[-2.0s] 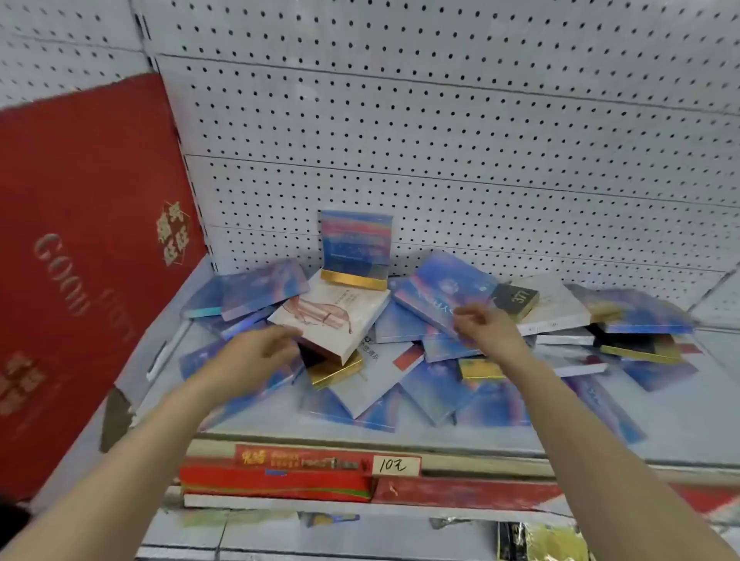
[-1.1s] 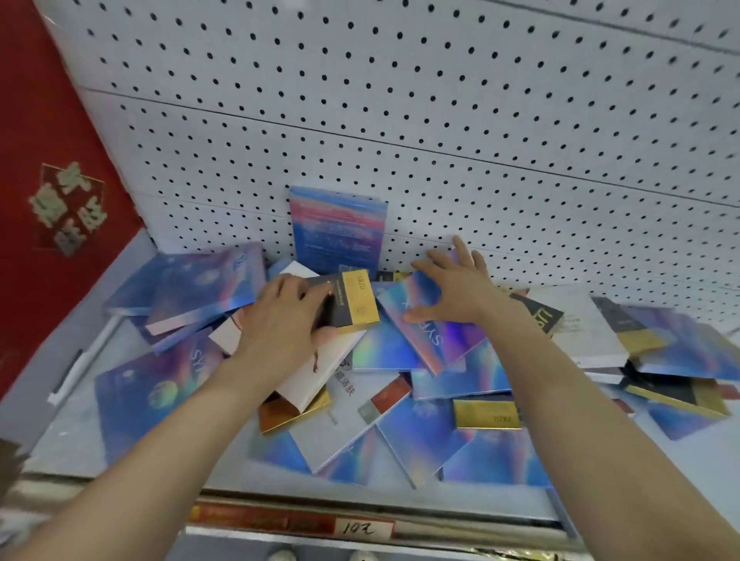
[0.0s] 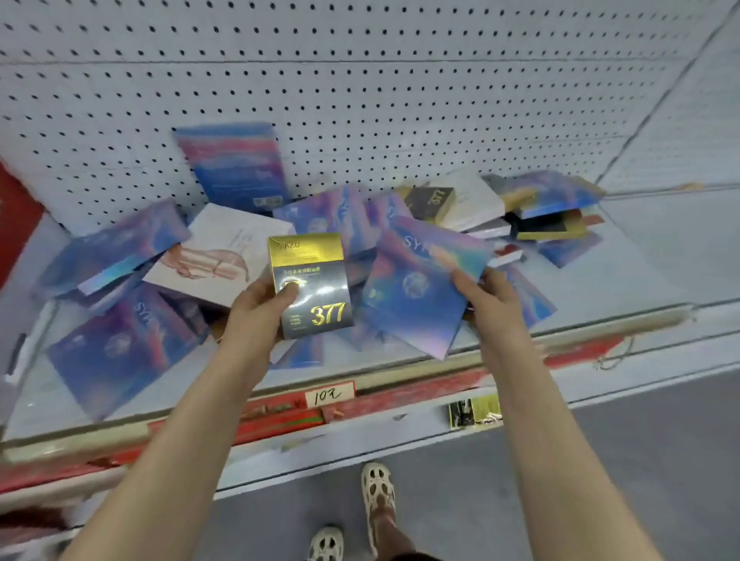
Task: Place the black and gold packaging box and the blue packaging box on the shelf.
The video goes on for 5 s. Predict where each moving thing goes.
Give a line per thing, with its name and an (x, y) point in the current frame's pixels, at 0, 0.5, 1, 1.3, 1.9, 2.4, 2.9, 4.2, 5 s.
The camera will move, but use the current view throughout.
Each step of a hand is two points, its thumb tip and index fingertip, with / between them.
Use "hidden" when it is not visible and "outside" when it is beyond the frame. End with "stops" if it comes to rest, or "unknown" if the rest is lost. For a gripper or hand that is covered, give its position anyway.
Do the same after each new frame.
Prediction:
black and gold 377 box: (310, 285) (527, 391) outside outside outside outside outside outside outside
blue holographic SYRINX box: (421, 285) (621, 451) outside outside outside outside outside outside outside
left hand: (298, 289)/(302, 275) (492, 358)/(495, 376) outside outside outside outside outside outside outside
right hand: (454, 275)/(456, 271) (678, 462)/(668, 454) outside outside outside outside outside outside outside

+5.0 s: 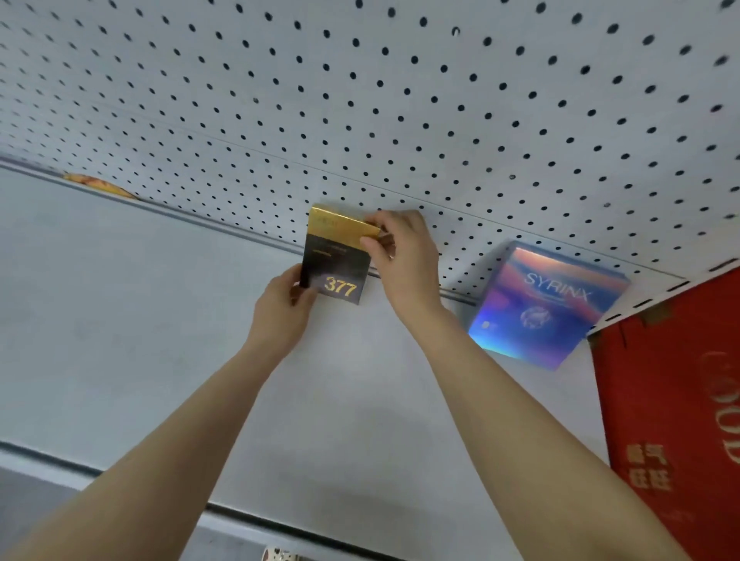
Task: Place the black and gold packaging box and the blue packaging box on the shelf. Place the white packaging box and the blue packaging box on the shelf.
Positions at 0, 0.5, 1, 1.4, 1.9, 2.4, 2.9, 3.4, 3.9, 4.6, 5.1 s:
left hand: (311, 289)/(315, 268) (308, 287)/(315, 263) (268, 289)/(266, 259) outside outside outside outside outside outside outside outside
right hand: (365, 241)/(366, 221) (366, 236)/(366, 216) (371, 246)/(374, 217) (146, 405)/(144, 381) outside outside outside outside outside outside outside

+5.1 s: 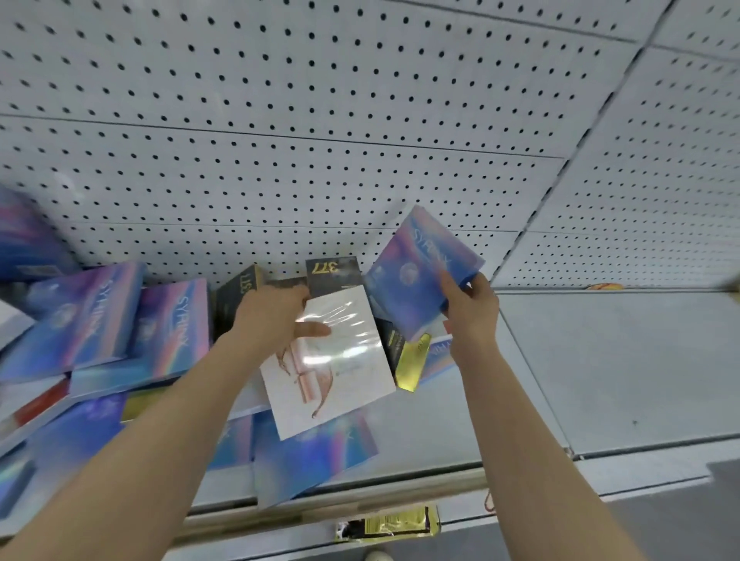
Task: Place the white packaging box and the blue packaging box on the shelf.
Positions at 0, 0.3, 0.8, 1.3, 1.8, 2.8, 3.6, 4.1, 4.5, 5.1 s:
white MARUBI box with serum picture: (327, 361) (327, 327) (335, 376) (334, 408) (448, 437) outside outside outside outside outside
blue holographic SYRINX box: (421, 272) (456, 277) (467, 344) (463, 376) (633, 486) outside outside outside outside outside
left hand: (332, 326)/(308, 304) (298, 307)/(282, 308) (302, 384)/(273, 317) (312, 387)/(301, 361) (413, 457)/(411, 426) outside outside outside outside outside
right hand: (441, 270)/(447, 285) (486, 273)/(490, 279) (509, 338)/(509, 336) (500, 365)/(507, 370) (709, 497)/(705, 494) outside outside outside outside outside

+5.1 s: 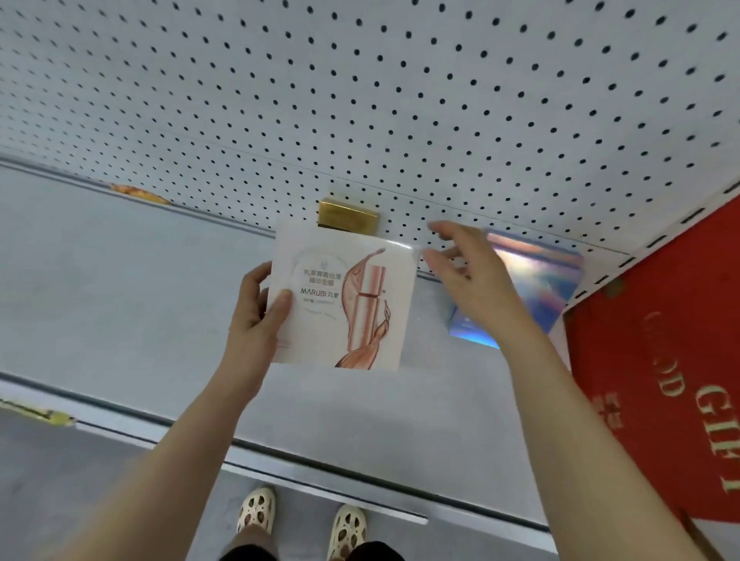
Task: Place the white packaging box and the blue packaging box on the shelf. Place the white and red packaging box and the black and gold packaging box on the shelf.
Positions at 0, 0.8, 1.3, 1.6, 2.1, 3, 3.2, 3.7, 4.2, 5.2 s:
white MARUBI box with serum picture: (342, 297) (229, 212) (233, 208) (232, 208) (237, 199) stops
left hand: (289, 295)/(281, 266) (176, 243)/(179, 223) (178, 239)/(181, 215) (173, 241)/(174, 219) outside outside outside outside outside outside
right hand: (427, 252)/(427, 232) (245, 183)/(251, 164) (256, 180)/(269, 168) (257, 184)/(269, 164) (104, 292)/(113, 284) outside outside outside outside outside

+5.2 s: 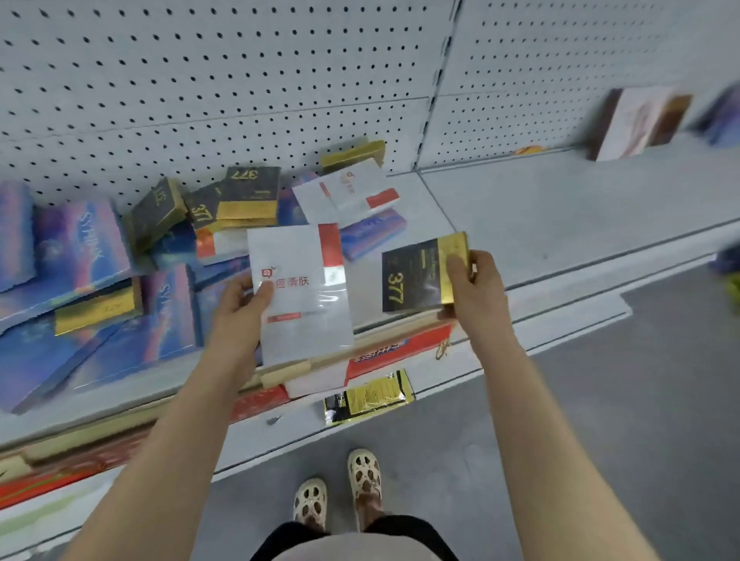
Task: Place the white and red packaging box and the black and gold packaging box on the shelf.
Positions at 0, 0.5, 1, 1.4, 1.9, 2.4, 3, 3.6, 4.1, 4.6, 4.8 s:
white and red box: (301, 291) (478, 295) (651, 280) (680, 212) (687, 140) (676, 144) (672, 141) (659, 144) (586, 125) (575, 123) (576, 124)
black and gold 377 box: (425, 273) (594, 339) outside outside outside (700, 122) (674, 123) stops
left hand: (267, 283)/(266, 278) (460, 274)/(455, 272) (644, 262)/(637, 258) (674, 194)/(671, 191) (678, 130)/(679, 126) (675, 138)/(665, 136) (671, 135)/(663, 133) (646, 153)/(638, 147) (571, 153)/(556, 143) (563, 155)/(552, 139) (565, 155)/(553, 139)
right hand: (455, 256)/(457, 259) (628, 349)/(638, 348) outside outside outside (715, 110)/(722, 103) (693, 107)/(694, 93) (674, 117)/(669, 109) (606, 101)/(610, 91) (591, 100)/(589, 90) (592, 100)/(589, 90)

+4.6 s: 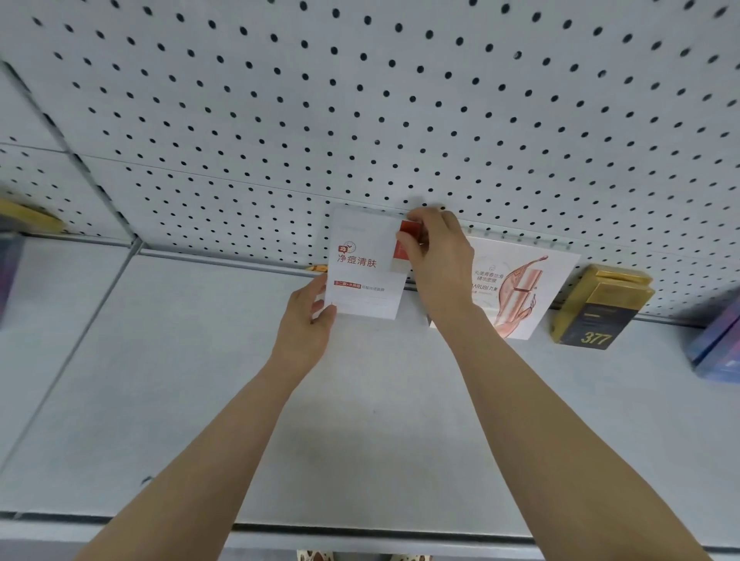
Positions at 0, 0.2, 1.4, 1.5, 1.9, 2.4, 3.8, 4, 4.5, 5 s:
white and red box: hidden hidden outside outside outside outside outside outside outside (402, 392)
black and gold 377 box: hidden hidden outside outside outside outside outside outside (152, 555) (272, 381)
left hand: (327, 307)/(327, 273) (328, 307)/(328, 274) outside outside outside outside outside outside outside/(64, 539) (240, 353)/(241, 333)
right hand: (404, 235)/(408, 219) (404, 236)/(408, 218) (13, 472)/(18, 443) outside outside outside outside outside outside (454, 368)/(475, 360)

